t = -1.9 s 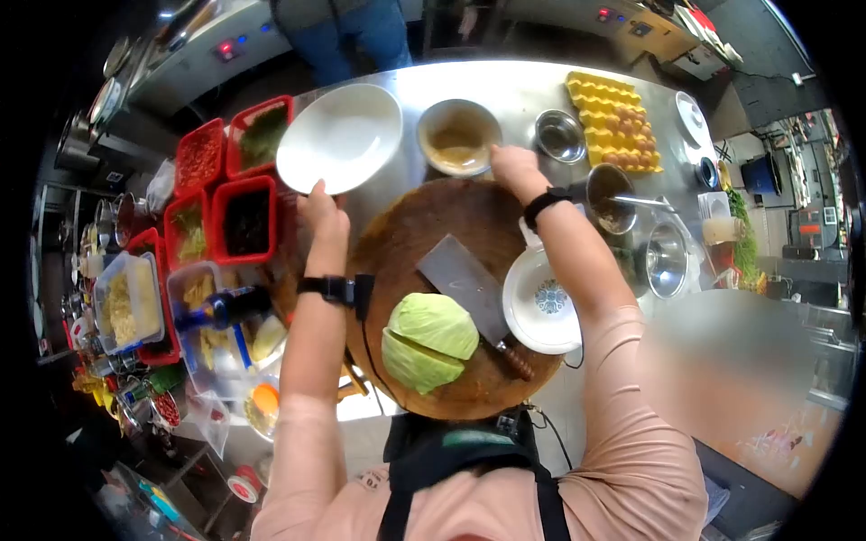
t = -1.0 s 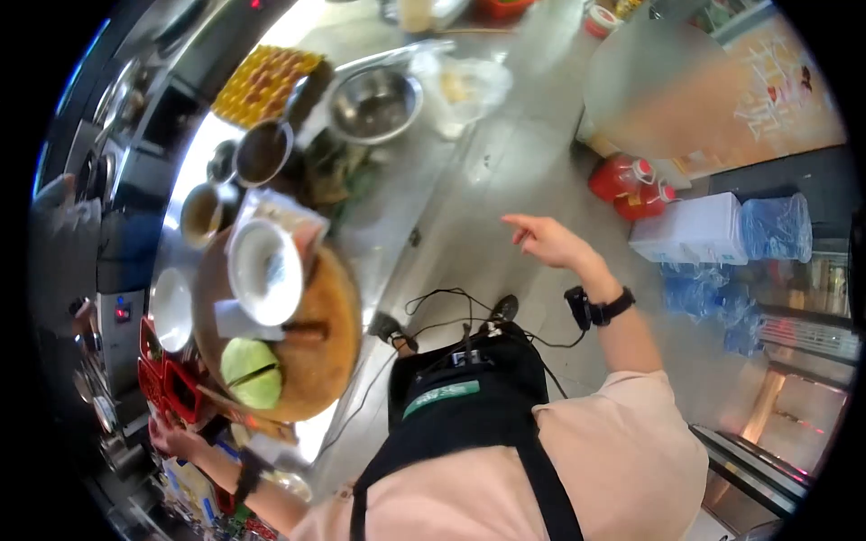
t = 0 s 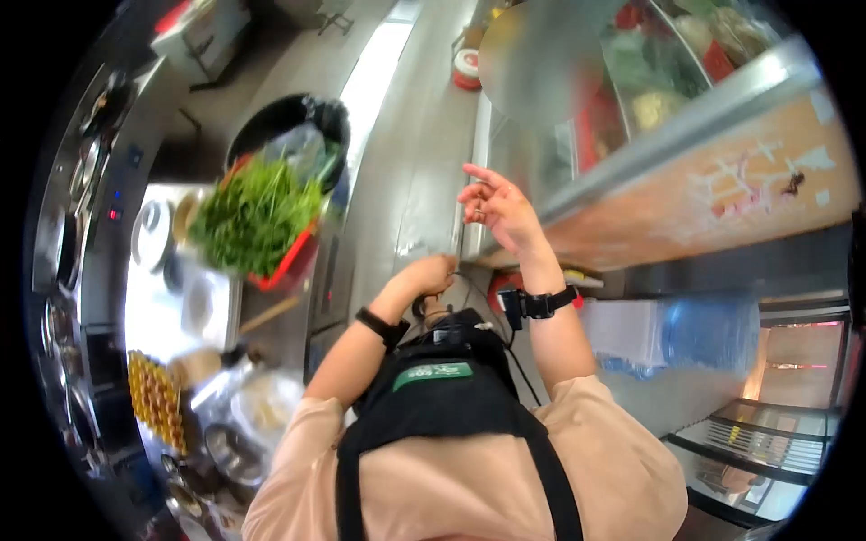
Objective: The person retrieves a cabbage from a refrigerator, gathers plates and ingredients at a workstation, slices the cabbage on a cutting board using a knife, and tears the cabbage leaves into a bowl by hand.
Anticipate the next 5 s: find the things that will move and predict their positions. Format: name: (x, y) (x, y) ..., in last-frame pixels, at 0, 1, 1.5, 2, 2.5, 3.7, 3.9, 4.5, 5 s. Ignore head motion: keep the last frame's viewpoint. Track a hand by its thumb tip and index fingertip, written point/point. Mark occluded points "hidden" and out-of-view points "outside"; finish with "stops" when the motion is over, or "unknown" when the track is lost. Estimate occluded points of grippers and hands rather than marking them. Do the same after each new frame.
clear plastic food container with blue clips: hidden hidden outside outside outside outside (434, 30) (347, 452) outside
left hand: (451, 281)/(450, 270) outside outside outside outside outside (516, 29)/(497, 53) (445, 491)/(419, 480) outside
right hand: (483, 206)/(465, 171) outside outside outside outside outside outside/(373, 25) (262, 431)/(258, 451) outside

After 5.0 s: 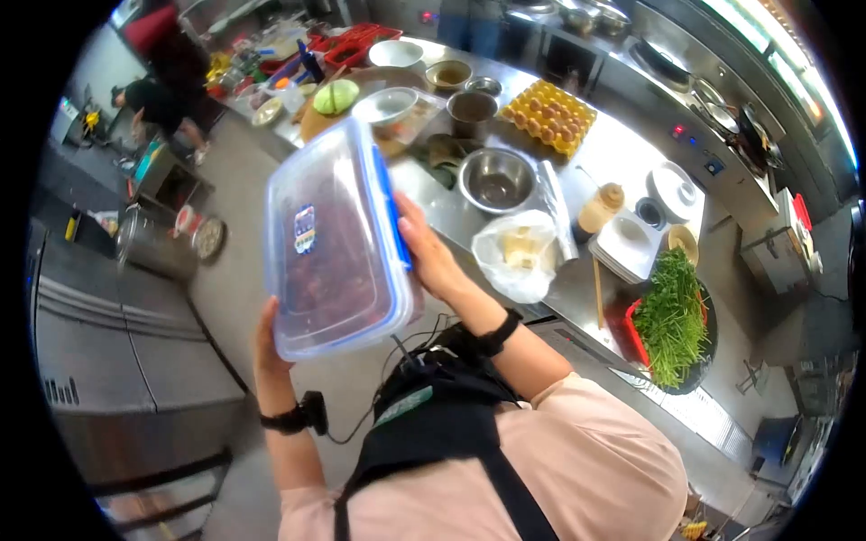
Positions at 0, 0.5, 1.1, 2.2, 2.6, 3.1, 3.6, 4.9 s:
white oval plate: (395, 54) (395, 54) hidden (348, 38) (335, 28) stops
clear plastic food container with blue clips: (336, 241) (323, 115) (330, 25) (375, 61) stops
cleaver with wooden handle: hidden hidden (328, 77) (331, 79) (330, 89) (331, 96) (318, 96) (292, 90)
green cabbage half: (326, 101) (326, 101) (326, 101) (326, 101) (323, 104) (304, 111) (303, 115) (314, 121)
left hand: (271, 299)/(296, 284) (275, 140)/(288, 129) (311, 25)/(321, 27) (357, 54)/(363, 44) (320, 95)/(323, 88) (295, 110)/(292, 98) (297, 97)/(298, 105) (301, 116)/(298, 116)
right hand: (405, 220)/(394, 198) (352, 106)/(376, 101) (366, 97)/(387, 94) (333, 122)/(344, 111) (326, 135)/(339, 120) (326, 145)/(338, 129) (317, 140)/(327, 124) (295, 116)/(303, 114)

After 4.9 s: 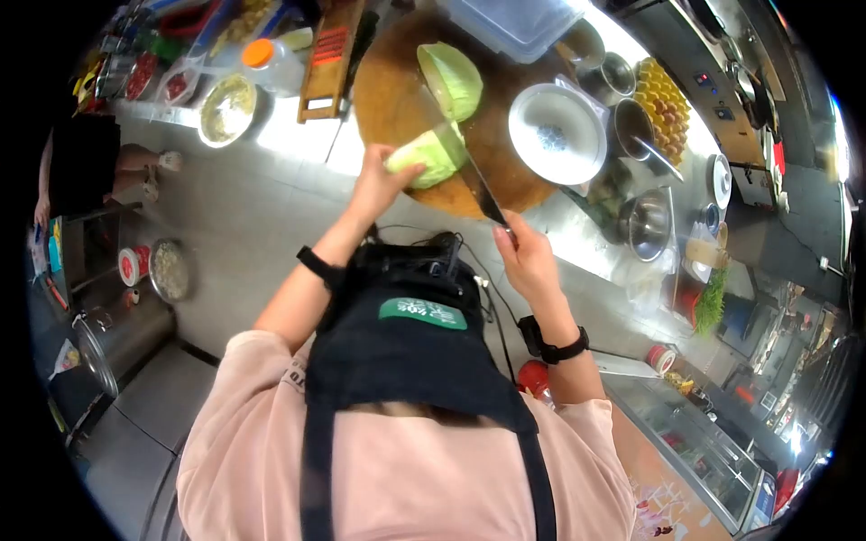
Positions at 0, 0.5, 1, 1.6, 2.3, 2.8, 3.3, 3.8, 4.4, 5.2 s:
cleaver with wooden handle: (467, 165) (428, 148) (404, 135) (504, 137) (573, 206) stops
green cabbage half: (428, 157) (424, 154) (421, 153) (392, 145) (425, 192) (562, 204) (599, 172) (590, 144) (611, 134) (574, 119)
left hand: (418, 166)/(392, 154) (413, 167)/(387, 157) (409, 164)/(384, 155) (382, 150)/(377, 128) (404, 196)/(433, 140) (560, 224)/(568, 174) (601, 181)/(604, 136) (584, 133)/(586, 115) (606, 135)/(610, 119) (590, 118)/(581, 104)
right hand: (498, 234)/(503, 219) (474, 219)/(480, 205) (445, 190)/(457, 189) (517, 225)/(524, 200) (495, 187)/(508, 162) (579, 218)/(579, 185) (604, 179)/(607, 158) (609, 149)/(608, 133) (620, 139)/(622, 117) (639, 132)/(640, 127)

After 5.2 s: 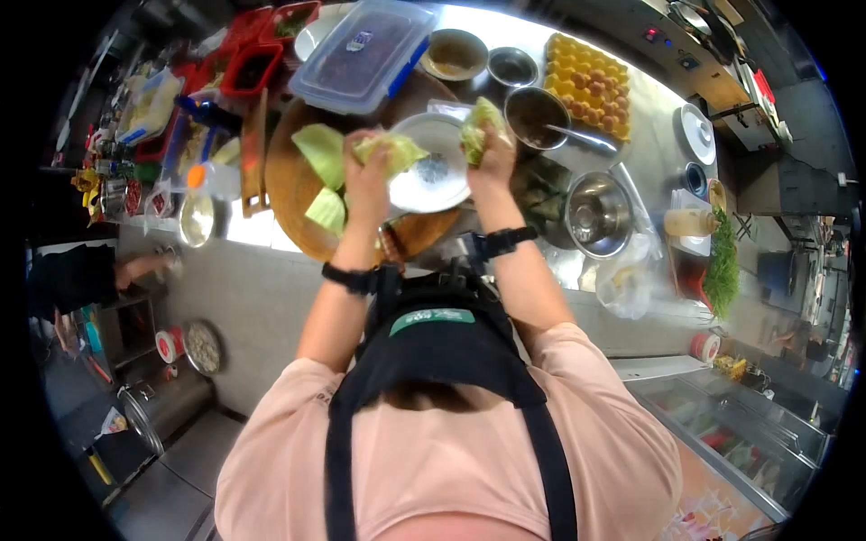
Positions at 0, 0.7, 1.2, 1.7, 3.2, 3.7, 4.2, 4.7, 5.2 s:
green cabbage half: (390, 151) (435, 160) (434, 156) (432, 157) (435, 138) (441, 133) (444, 132) (494, 142) (467, 139)
left hand: (392, 146)/(379, 137) (439, 159)/(437, 138) (424, 141)/(427, 138) (423, 134)/(424, 131) (437, 152)/(430, 124) (434, 140)/(428, 129) (434, 131)/(428, 118) (502, 130)/(496, 118) (480, 136)/(469, 126)
right hand: (480, 125)/(489, 118) (438, 151)/(441, 142) (435, 140)/(440, 133) (423, 137)/(426, 131) (429, 138)/(434, 122) (435, 125)/(447, 120) (454, 123)/(465, 115) (516, 108)/(512, 106) (794, 254)/(812, 273)

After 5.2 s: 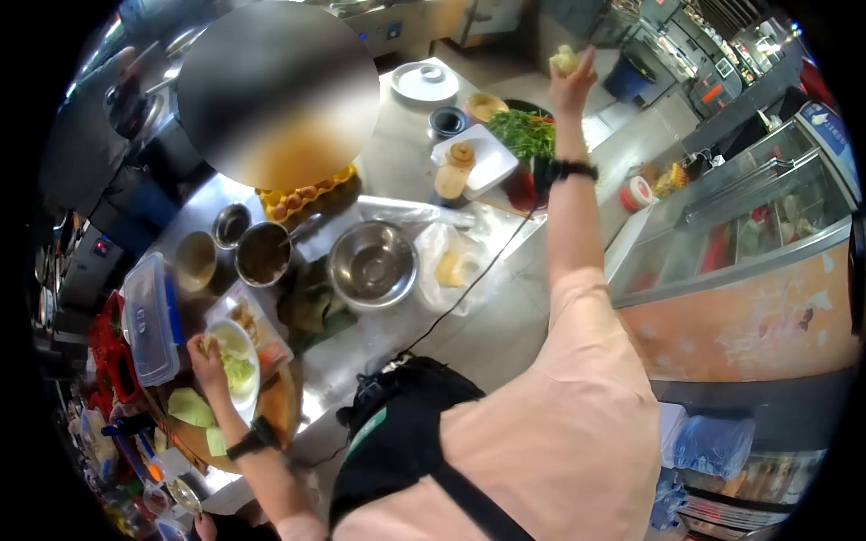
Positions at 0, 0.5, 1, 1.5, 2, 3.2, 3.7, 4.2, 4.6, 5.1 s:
green cabbage half: (210, 348) (226, 347) (228, 351) (216, 374) (217, 376) (208, 371) (219, 372) (225, 388) stops
left hand: (212, 338)/(205, 336) (224, 350)/(214, 337) (233, 365)/(213, 356) (209, 384)/(200, 369) (206, 378)/(198, 366) (198, 379)/(194, 374) (230, 381)/(212, 370) (207, 430)/(199, 422) (236, 446)/(227, 437) (234, 460)/(231, 455)
right hand: (550, 67)/(589, 53) (430, 166)/(426, 146) (287, 307)/(276, 299) (217, 366)/(193, 360) (217, 391)/(202, 363) (207, 368)/(201, 365) (221, 367)/(200, 352) (211, 364)/(206, 361) (199, 352)/(199, 351) (208, 343)/(201, 334)

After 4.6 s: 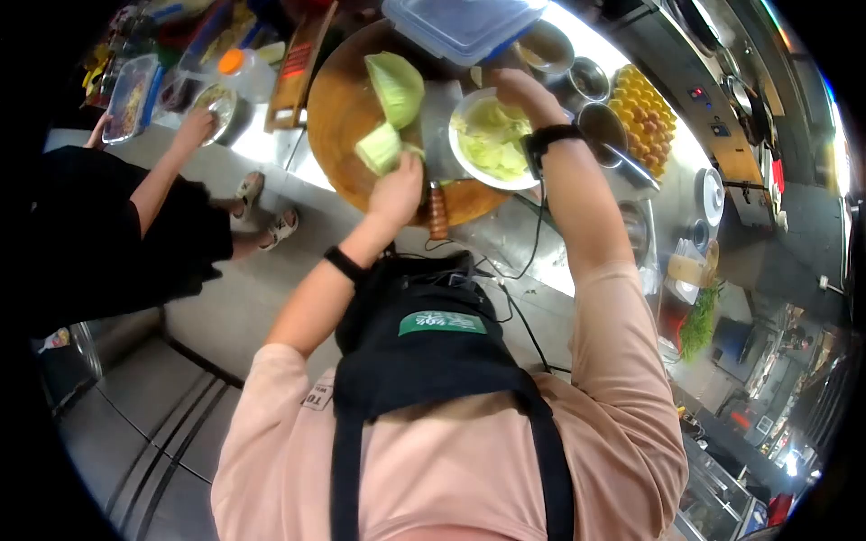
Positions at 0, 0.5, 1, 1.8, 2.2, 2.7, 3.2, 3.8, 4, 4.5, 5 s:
small cabbage chunk: (379, 147) (379, 147) (379, 147) (358, 143) (498, 134) (530, 138) (527, 118) (538, 105) (527, 123) (529, 113) (531, 109)
left hand: (409, 180)/(411, 162) (391, 186)/(393, 179) (478, 143)/(485, 117) (356, 144)/(348, 135) (482, 135)/(472, 107) (540, 158)/(535, 119) (527, 135)/(522, 106) (534, 120)/(543, 108) (514, 130)/(530, 113) (533, 124)/(551, 105) (501, 90)/(500, 84)
right hand: (497, 92)/(491, 89) (522, 107)/(520, 91) (529, 122)/(531, 106) (475, 108)/(468, 88) (504, 133)/(505, 103) (544, 140)/(534, 126) (533, 135)/(530, 112) (541, 123)/(536, 103) (544, 139)/(533, 117) (541, 129)/(538, 102) (584, 124)/(584, 114)

